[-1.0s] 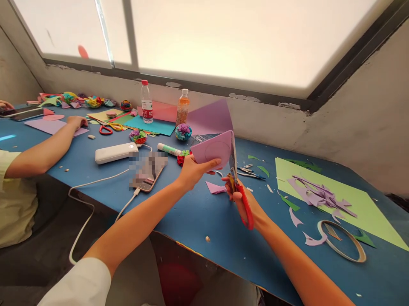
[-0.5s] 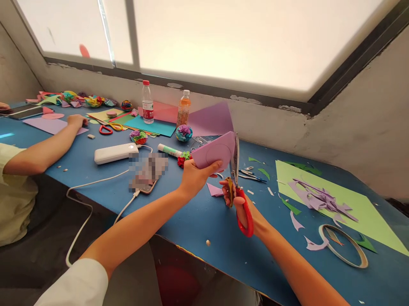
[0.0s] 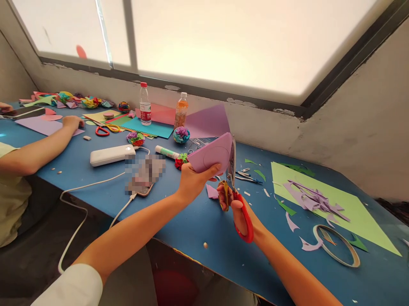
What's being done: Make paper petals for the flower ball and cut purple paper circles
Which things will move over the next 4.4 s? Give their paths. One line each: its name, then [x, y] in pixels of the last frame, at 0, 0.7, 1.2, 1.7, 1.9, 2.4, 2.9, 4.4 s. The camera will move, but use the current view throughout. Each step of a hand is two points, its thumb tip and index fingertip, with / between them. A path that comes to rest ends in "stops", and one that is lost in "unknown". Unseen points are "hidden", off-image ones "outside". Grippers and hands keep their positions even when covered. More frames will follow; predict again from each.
folded purple paper with drawn circle: [213, 155] [212, 153] [216, 157] [214, 156] [214, 156] [211, 156] [208, 156] [198, 147]
left hand: [222, 163]/[216, 161] [223, 161]/[217, 158] [224, 162]/[219, 160] [221, 159]/[217, 159] [220, 159]/[213, 161] [218, 160]/[211, 161] [211, 160]/[206, 162] [200, 145]/[195, 144]
right hand: [238, 201]/[215, 192] [242, 203]/[221, 197] [243, 206]/[221, 189] [247, 206]/[226, 194] [250, 208]/[225, 193] [244, 205]/[230, 198] [231, 195]/[235, 200] [233, 197]/[226, 207]

